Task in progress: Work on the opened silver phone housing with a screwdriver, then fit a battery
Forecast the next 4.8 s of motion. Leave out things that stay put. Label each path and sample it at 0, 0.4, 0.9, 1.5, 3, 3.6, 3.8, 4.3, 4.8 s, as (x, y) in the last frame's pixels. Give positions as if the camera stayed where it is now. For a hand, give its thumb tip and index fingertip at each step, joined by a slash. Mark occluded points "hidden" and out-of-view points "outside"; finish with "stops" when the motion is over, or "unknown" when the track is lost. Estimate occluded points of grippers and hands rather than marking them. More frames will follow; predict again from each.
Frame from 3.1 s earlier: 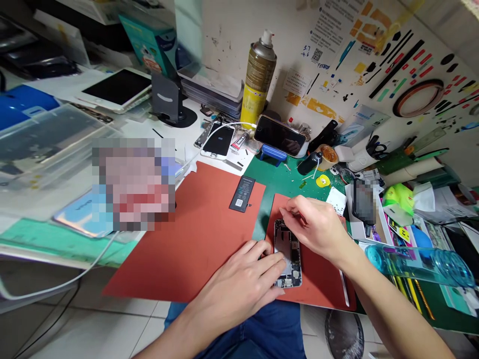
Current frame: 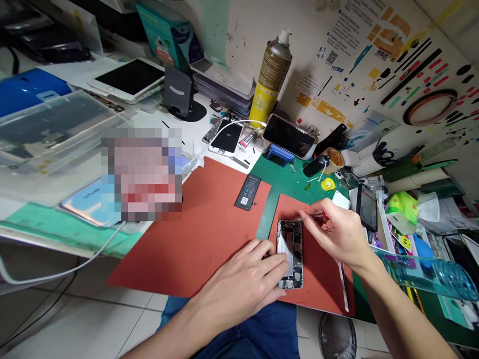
silver precision screwdriver with red cap: (313, 216) (312, 216) (311, 218) (308, 213) (332, 209) (318, 218) (317, 219) (310, 222) (308, 220)
left hand: (282, 292)/(285, 274) (282, 291)/(285, 274) (281, 291)/(287, 273) (281, 290)/(286, 273) (284, 288)/(292, 261) (285, 293)/(287, 267) stops
right hand: (305, 214)/(310, 220) (304, 214)/(310, 220) (304, 217)/(307, 224) (301, 213)/(307, 220) (326, 205)/(329, 199) (309, 219)/(314, 214) (308, 219)/(312, 215) (305, 226)/(303, 221) (300, 218)/(303, 224)

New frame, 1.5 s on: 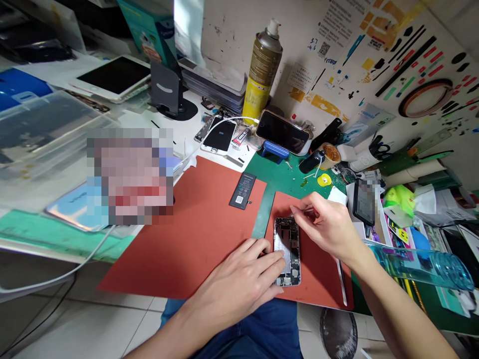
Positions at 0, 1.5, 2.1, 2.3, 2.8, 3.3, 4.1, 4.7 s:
silver precision screwdriver with red cap: (305, 210) (328, 206) (315, 215) (313, 215) (306, 219) (304, 217) (304, 213) (300, 218)
left hand: (279, 288)/(284, 270) (283, 285)/(290, 258) (283, 291)/(285, 264) stops
right hand: (297, 210)/(303, 217) (322, 201)/(325, 195) (306, 215)/(310, 211) (304, 216)/(308, 212) (301, 223)/(299, 219) (296, 216)/(299, 221) (297, 210)/(302, 213) (291, 216)/(297, 222)

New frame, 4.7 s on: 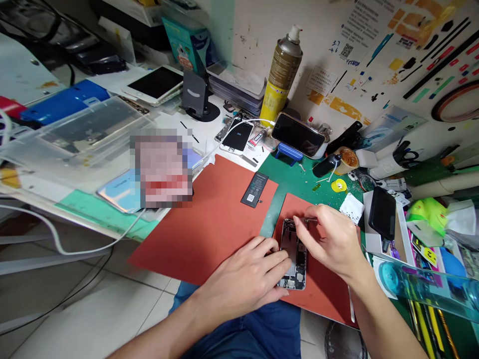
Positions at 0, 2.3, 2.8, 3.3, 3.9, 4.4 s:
silver precision screwdriver with red cap: (307, 220) (361, 217) (367, 240) (394, 273) (364, 277) (368, 278)
right hand: (298, 218)/(303, 224) (368, 222)/(355, 215) (373, 244)/(357, 238) (392, 267)/(377, 285) (358, 271)/(346, 263) unknown

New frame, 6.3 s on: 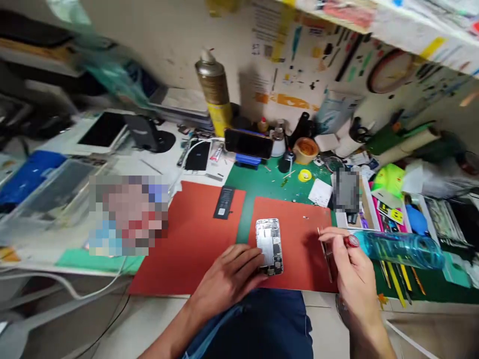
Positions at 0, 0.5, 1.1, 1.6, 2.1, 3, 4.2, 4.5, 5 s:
silver precision screwdriver with red cap: (338, 237) (284, 223) (277, 225) (275, 225) (264, 224) (291, 221) (285, 221) (282, 219) (276, 219)
right hand: (332, 238)/(318, 239) (276, 224)/(282, 216) (271, 229)/(280, 215) (269, 228)/(276, 215) (263, 229)/(257, 222) (283, 224)/(292, 213) (277, 221)/(282, 212) (275, 220)/(281, 212) (270, 217)/(274, 216)

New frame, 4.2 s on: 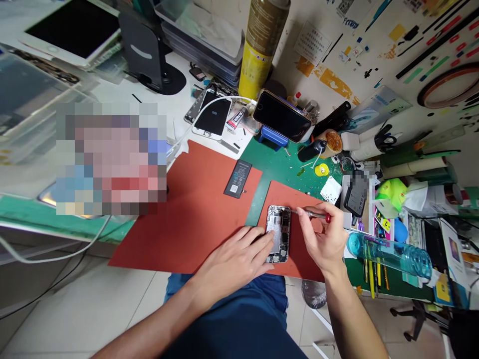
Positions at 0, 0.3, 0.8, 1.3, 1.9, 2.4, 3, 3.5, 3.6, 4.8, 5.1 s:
silver precision screwdriver with red cap: (312, 214) (308, 211) (303, 210) (306, 213) (349, 247) (335, 220) (319, 209) (283, 204) stops
left hand: (274, 264)/(274, 241) (274, 264)/(274, 240) (274, 264)/(273, 240) (273, 265)/(273, 240) (269, 257)/(280, 239) (268, 258)/(279, 239) (272, 260)/(278, 242) (271, 237)/(274, 226) (271, 233)/(274, 221) (267, 230)/(273, 213) (266, 229)/(273, 213)
right hand: (300, 212)/(312, 205) (298, 210)/(309, 204) (295, 207)/(302, 206) (300, 211)/(309, 212) (351, 244)/(349, 244) (331, 218)/(326, 228) (318, 213)/(313, 213) (283, 210)/(283, 219) (281, 209)/(281, 218) (281, 206)/(278, 210) (277, 207)/(281, 212)

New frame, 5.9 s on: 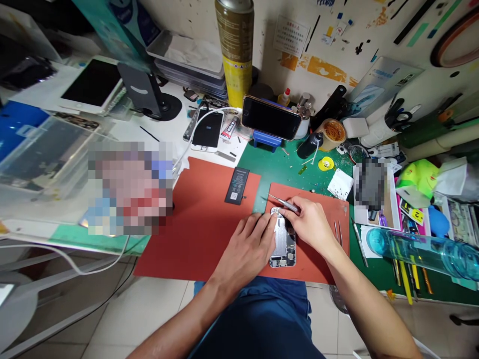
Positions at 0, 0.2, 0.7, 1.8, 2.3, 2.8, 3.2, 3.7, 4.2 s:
silver precision screwdriver with red cap: (285, 204) (291, 202) (387, 255) (359, 233) (350, 235) (306, 246) (311, 248) (314, 258) (314, 257)
left hand: (270, 233)/(277, 216) (270, 233)/(276, 216) (270, 233)/(281, 216) (274, 233)/(281, 215) (273, 242)/(275, 244) (273, 246)/(275, 247) (271, 244)/(275, 249) (272, 244)/(275, 249) (278, 250)/(276, 245)
right hand: (282, 209)/(285, 214) (287, 205)/(289, 211) (378, 252)/(383, 248) (355, 229)/(368, 226) (345, 231)/(353, 228) (314, 242)/(321, 237) (313, 247)/(322, 240) (310, 259)/(322, 252) (310, 257)/(322, 249)

